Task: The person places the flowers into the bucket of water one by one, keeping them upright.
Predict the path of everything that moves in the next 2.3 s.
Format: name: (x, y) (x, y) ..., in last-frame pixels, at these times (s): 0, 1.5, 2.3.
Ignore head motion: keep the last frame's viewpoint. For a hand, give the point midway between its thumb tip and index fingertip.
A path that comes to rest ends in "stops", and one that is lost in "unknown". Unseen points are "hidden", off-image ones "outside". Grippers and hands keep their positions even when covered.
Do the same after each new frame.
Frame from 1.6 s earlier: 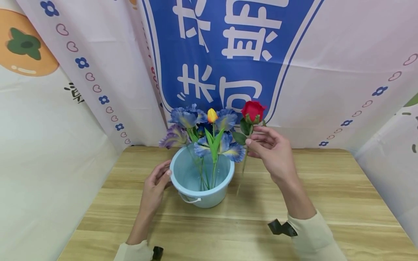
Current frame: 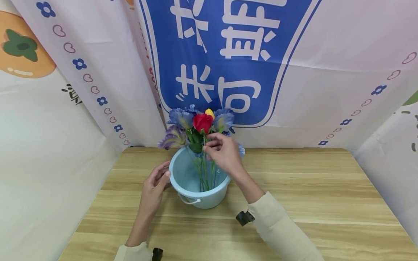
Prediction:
red rose with green stem: (203, 132) (204, 156) (204, 156)
right hand: (198, 143) (240, 150) (281, 160)

